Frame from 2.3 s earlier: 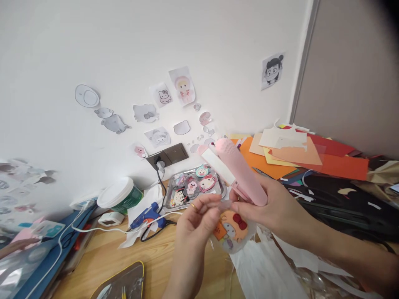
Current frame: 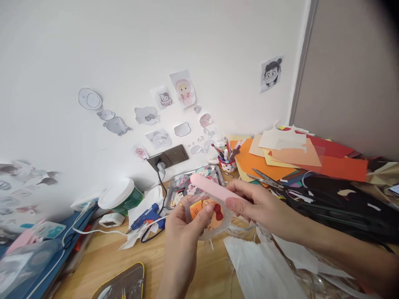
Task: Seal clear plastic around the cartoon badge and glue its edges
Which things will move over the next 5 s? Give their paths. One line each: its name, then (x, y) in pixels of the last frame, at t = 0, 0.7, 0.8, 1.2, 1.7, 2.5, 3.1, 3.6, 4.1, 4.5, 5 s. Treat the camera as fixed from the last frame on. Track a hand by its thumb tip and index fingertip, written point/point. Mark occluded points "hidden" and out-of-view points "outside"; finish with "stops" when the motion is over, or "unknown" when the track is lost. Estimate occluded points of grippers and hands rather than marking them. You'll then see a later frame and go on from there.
pink mini hair straightener: (224, 195) (239, 178) (235, 179) (228, 182) (223, 194) (223, 197) (223, 193) (223, 197) (224, 198) stops
orange cartoon badge in clear plastic: (208, 214) (198, 209) (197, 207) (201, 203) (206, 206) (201, 200) (204, 201) (206, 205) (205, 203) (205, 205) (201, 205)
left hand: (213, 202)/(211, 200) (199, 194)/(198, 193) (196, 192)/(197, 191) (203, 196)/(204, 191) (210, 202)/(205, 191) (218, 206)/(211, 197) (208, 203)/(201, 196) (211, 205)/(202, 197) (207, 207)/(199, 200) (209, 204)/(201, 196) (207, 199)/(200, 195)
right hand: (224, 199)/(226, 207) (232, 173)/(233, 192) (227, 188)/(225, 187) (226, 183)/(228, 196) (224, 213)/(220, 187) (228, 209)/(226, 187) (231, 206)/(227, 175) (233, 205)/(226, 181) (234, 213)/(227, 181) (234, 211)/(228, 184) (236, 214)/(229, 188)

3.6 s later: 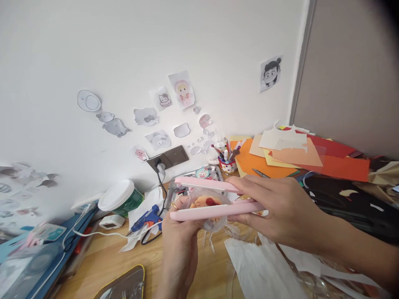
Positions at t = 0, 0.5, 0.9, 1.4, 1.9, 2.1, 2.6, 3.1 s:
left hand: (210, 208)/(202, 199) (207, 209)/(198, 202) (209, 207)/(201, 198) (207, 202)/(200, 197) (205, 206)/(198, 197) (206, 203)/(198, 195) (203, 204)/(196, 195) (205, 205)/(194, 195)
right hand: (233, 208)/(226, 183) (234, 215)/(227, 182) (235, 214)/(228, 186) (236, 216)/(229, 190) (239, 218)/(240, 201) (239, 217)/(234, 195) (238, 209)/(233, 191) (238, 197)/(231, 182)

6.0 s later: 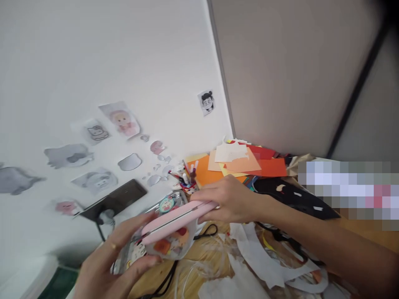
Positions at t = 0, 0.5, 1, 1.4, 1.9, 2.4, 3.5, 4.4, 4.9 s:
pink mini hair straightener: (186, 215) (187, 200) (185, 204) (188, 209) (200, 179) (195, 188) (200, 180) (182, 215) (180, 213)
orange cartoon badge in clear plastic: (173, 240) (163, 231) (159, 230) (157, 233) (163, 233) (178, 236) (186, 237) (146, 223) (152, 225)
left hand: (155, 252)/(150, 219) (160, 228)/(159, 223) (158, 224)/(156, 221) (155, 223)/(154, 228) (160, 225)/(159, 223) (184, 224)/(180, 225) (186, 227)/(175, 224) (131, 231)/(122, 228) (138, 242)/(126, 216)
right hand: (198, 221)/(195, 207) (191, 219)/(191, 202) (186, 220)/(190, 216) (188, 207)/(192, 227) (191, 193)/(191, 197) (185, 227)/(189, 219) (186, 207)/(190, 204) (190, 227)/(184, 195) (194, 221)/(189, 198)

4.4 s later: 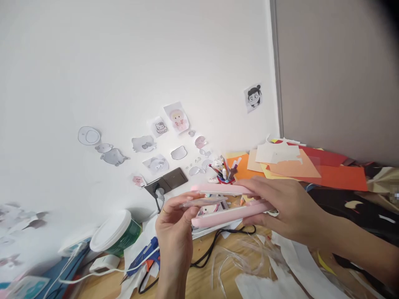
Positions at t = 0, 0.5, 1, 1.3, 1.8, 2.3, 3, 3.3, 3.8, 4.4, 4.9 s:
pink mini hair straightener: (234, 203) (233, 201) (231, 215) (230, 214) (237, 189) (246, 181) (242, 189) (241, 194) (235, 203) (235, 216) (235, 212)
orange cartoon badge in clear plastic: (206, 202) (212, 205) (214, 221) (215, 223) (209, 207) (194, 204) (196, 217) (206, 217) (206, 209) (210, 218) (208, 215)
left hand: (196, 205)/(189, 201) (202, 215)/(192, 193) (209, 228)/(204, 209) (211, 226)/(201, 201) (207, 205)/(200, 201) (195, 199)/(194, 193) (197, 206)/(202, 207) (208, 205)/(208, 208) (208, 215)/(207, 211) (209, 226)/(211, 219) (212, 214)/(212, 218)
right hand: (243, 216)/(236, 187) (248, 212)/(242, 190) (246, 216)/(237, 196) (246, 218)/(238, 196) (239, 204)/(235, 193) (249, 183)/(245, 200) (246, 185)/(252, 216) (244, 189)/(258, 217) (244, 226)/(235, 195) (249, 242)/(241, 196) (247, 231)/(241, 192)

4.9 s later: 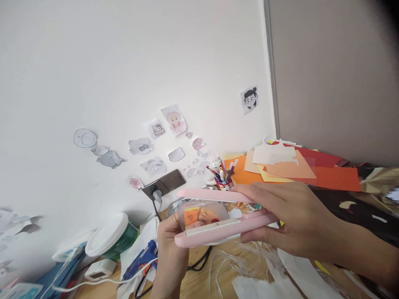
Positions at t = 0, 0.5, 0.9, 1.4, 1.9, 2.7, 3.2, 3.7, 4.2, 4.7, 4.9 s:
pink mini hair straightener: (229, 214) (229, 209) (229, 204) (230, 205) (233, 196) (251, 180) (242, 189) (237, 189) (240, 186) (235, 196) (239, 189)
orange cartoon badge in clear plastic: (203, 218) (203, 214) (206, 222) (209, 223) (208, 221) (211, 216) (228, 223) (228, 225) (230, 228) (229, 224) (231, 230)
left hand: (207, 217)/(207, 221) (205, 213)/(201, 210) (206, 219)/(203, 216) (209, 224)/(203, 219) (209, 219)/(204, 214) (213, 207)/(212, 207) (234, 223)/(224, 214) (217, 209)/(213, 209) (215, 211)/(212, 211) (228, 219)/(222, 218) (202, 205)/(214, 200)
right hand: (241, 233)/(236, 194) (241, 229)/(235, 191) (241, 218)/(237, 193) (245, 214)/(241, 198) (240, 216)/(239, 182) (244, 194)/(245, 203) (245, 219)/(244, 211) (234, 215)/(237, 205) (234, 214)/(234, 202) (236, 227)/(235, 211) (236, 221)/(238, 208)

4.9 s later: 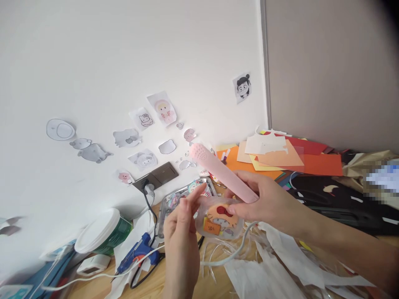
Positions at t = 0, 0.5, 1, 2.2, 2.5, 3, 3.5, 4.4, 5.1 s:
pink mini hair straightener: (229, 177) (231, 170) (230, 170) (221, 200) (219, 203) (217, 209) (217, 213) (217, 217) (220, 202)
orange cartoon badge in clear plastic: (220, 218) (219, 213) (217, 213) (204, 202) (202, 206) (200, 215) hidden hidden (194, 206)
left hand: (191, 195)/(204, 190) (206, 199)/(203, 201) (201, 202)/(198, 204) (200, 208)/(198, 196) (201, 207)/(200, 202) (204, 229)/(192, 197) (199, 227)/(192, 207) (198, 234)/(191, 217) (191, 208)/(191, 202)
right hand: (226, 209)/(228, 196) (224, 201)/(229, 192) (224, 201)/(228, 194) (231, 210)/(226, 189) (231, 212)/(227, 193) (233, 208)/(226, 195) (234, 211)/(225, 193) (235, 217)/(225, 197) (230, 220)/(224, 184)

